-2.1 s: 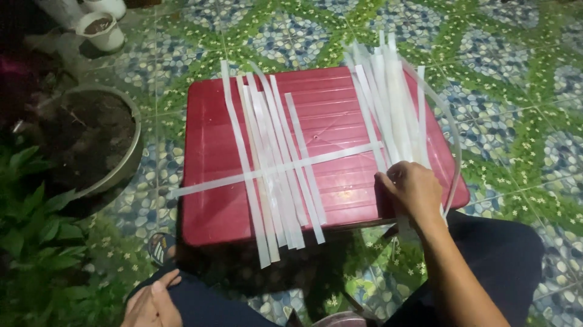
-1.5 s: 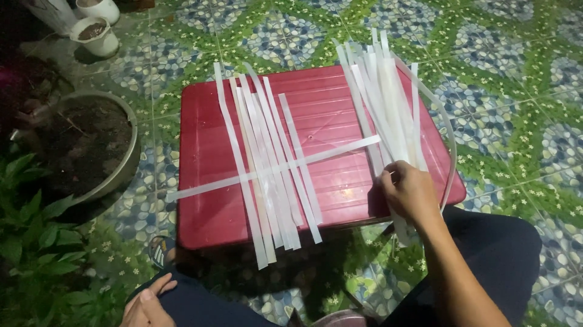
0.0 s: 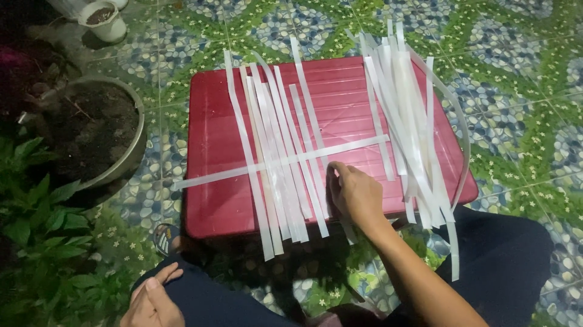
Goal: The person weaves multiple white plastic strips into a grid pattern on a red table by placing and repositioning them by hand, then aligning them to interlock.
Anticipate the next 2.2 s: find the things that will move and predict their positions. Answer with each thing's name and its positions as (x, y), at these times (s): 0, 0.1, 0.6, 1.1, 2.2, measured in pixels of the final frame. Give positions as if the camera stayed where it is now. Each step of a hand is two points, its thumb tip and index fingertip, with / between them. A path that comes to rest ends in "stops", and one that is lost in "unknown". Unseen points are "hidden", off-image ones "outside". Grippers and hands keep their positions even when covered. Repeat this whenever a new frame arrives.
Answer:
long white plastic strip: (319, 141) (324, 139) (376, 142) (404, 127) (325, 131)
right hand: (335, 173)/(332, 166) (346, 171)/(341, 164) (384, 175)/(383, 180) (418, 162)/(415, 167) (352, 159)/(355, 157)

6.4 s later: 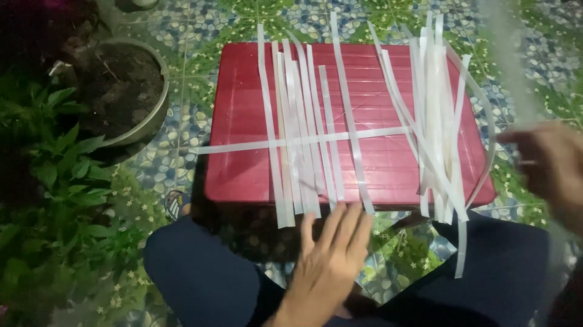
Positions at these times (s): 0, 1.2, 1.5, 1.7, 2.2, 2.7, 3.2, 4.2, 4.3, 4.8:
long white plastic strip: (533, 127) (460, 192) (467, 205) (467, 209) (466, 212) (461, 203) (446, 189) (430, 180) (429, 181) (427, 176)
left hand: (359, 248)/(366, 215) (334, 210)/(341, 213) (337, 211)/(340, 216) (332, 209)/(340, 208) (334, 206)/(341, 210) (338, 206)/(344, 197) (350, 214)/(336, 196) (345, 212)/(334, 195) (345, 212)/(335, 195) (338, 212)/(332, 193)
right hand: (498, 143)/(478, 135) (432, 195)/(410, 178) (449, 209)/(426, 195) (450, 215)/(427, 201) (446, 218)/(425, 204) (412, 214)/(397, 190) (410, 193)/(399, 179) (408, 201)/(388, 173) (414, 196)/(387, 173) (393, 225)/(378, 170)

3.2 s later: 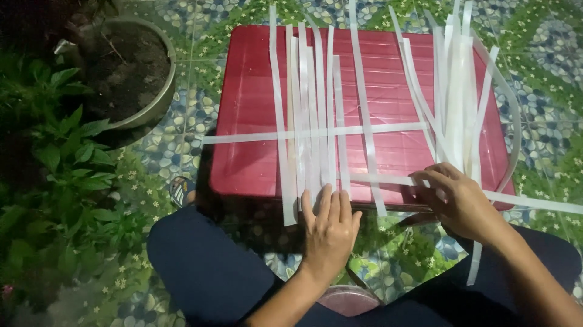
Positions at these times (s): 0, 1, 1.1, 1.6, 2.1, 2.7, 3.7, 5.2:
long white plastic strip: (465, 192) (447, 182) (446, 182) (444, 177) (447, 175) (451, 174) (450, 170) (441, 165)
left hand: (360, 214)/(347, 194) (356, 211)/(345, 193) (356, 211)/(346, 193) (348, 211)/(343, 191) (343, 212)/(336, 195) (344, 212)/(334, 193) (341, 212)/(335, 192) (337, 212)/(330, 188)
right hand: (424, 194)/(414, 178) (422, 202)/(402, 171) (429, 197)/(401, 172) (404, 226)/(392, 169) (404, 223)/(395, 181) (401, 186)/(390, 171) (391, 177)/(384, 165) (385, 174)/(378, 161)

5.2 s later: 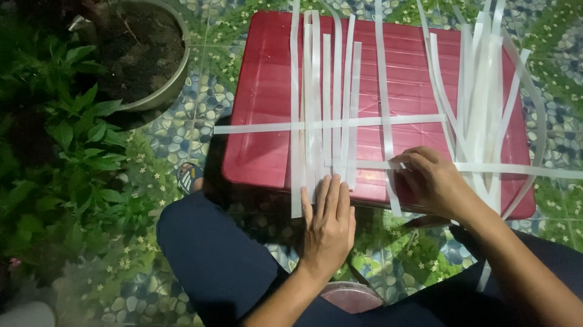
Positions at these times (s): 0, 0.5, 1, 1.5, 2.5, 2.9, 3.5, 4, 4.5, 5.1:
long white plastic strip: (463, 167) (461, 165) (458, 165) (465, 165) (459, 170) (459, 170) (456, 167) (456, 166) (448, 159) (442, 156)
bunch of white plastic strips: (319, 111) (319, 110) (318, 110) (318, 109) (311, 111) (311, 110) stops
left hand: (351, 208)/(346, 184) (323, 204)/(328, 185) (324, 202)/(329, 181) (338, 199)/(315, 179) (334, 199)/(306, 177) (336, 200)/(308, 177) (333, 201)/(308, 178) (332, 204)/(313, 177) (334, 203)/(318, 186) (293, 223)/(294, 189)
right hand: (402, 173)/(396, 158) (401, 171)/(392, 157) (396, 169)/(386, 157) (404, 175)/(396, 157) (401, 168)/(400, 161) (398, 167)/(396, 159) (397, 166)/(400, 162) (398, 162)/(400, 162) (386, 167)/(384, 157) (390, 168)/(382, 160)

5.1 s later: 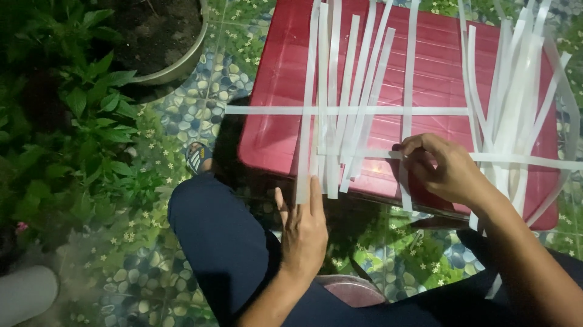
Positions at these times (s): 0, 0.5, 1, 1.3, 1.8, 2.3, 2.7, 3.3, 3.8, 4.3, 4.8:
long white plastic strip: (472, 157) (473, 151) (468, 152) (468, 152) (465, 149) (464, 154) (465, 156) (462, 154) (463, 155) (457, 149) (454, 145)
left hand: (307, 213)/(313, 178) (311, 199)/(316, 178) (312, 196)/(314, 179) (303, 205)/(317, 179) (291, 193)/(288, 172) (306, 180)/(295, 149) (307, 179)/(294, 148) (317, 177)/(294, 144) (316, 177)/(300, 144) (312, 175)/(297, 146) (307, 177)/(297, 147)
right hand: (413, 166)/(406, 156) (420, 168)/(409, 162) (407, 163)/(408, 157) (402, 159)/(407, 152) (404, 164)/(398, 139) (400, 155)/(395, 147) (399, 154)/(398, 147) (396, 154)/(394, 146) (394, 154)/(394, 147) (393, 144)/(391, 140) (386, 156)/(384, 136)

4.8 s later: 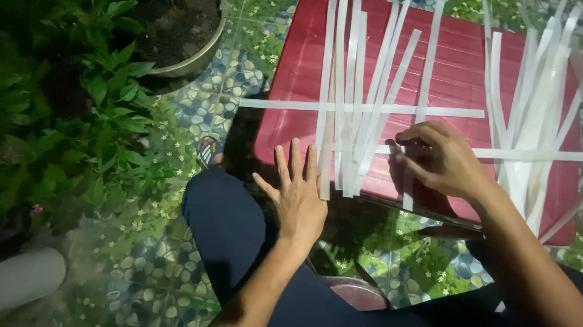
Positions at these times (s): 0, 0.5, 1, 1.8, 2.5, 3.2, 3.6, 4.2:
long white plastic strip: (475, 153) (466, 154) (456, 141) (456, 141) (454, 141) (454, 141) (455, 141) (441, 135)
short white plastic strip: (389, 102) (389, 102) (389, 102) (389, 102) (398, 100) stops
left hand: (321, 177)/(313, 146) (322, 179)/(307, 148) (322, 183)/(309, 147) (369, 164)/(359, 132) (369, 174)/(352, 139) (372, 175)/(361, 144) stops
right hand: (403, 160)/(402, 140) (397, 151)/(395, 139) (383, 143)/(384, 129) (420, 147)/(420, 125) (389, 162)/(374, 152) (389, 183)/(380, 175) (434, 164)/(429, 148) (433, 138)/(426, 139)

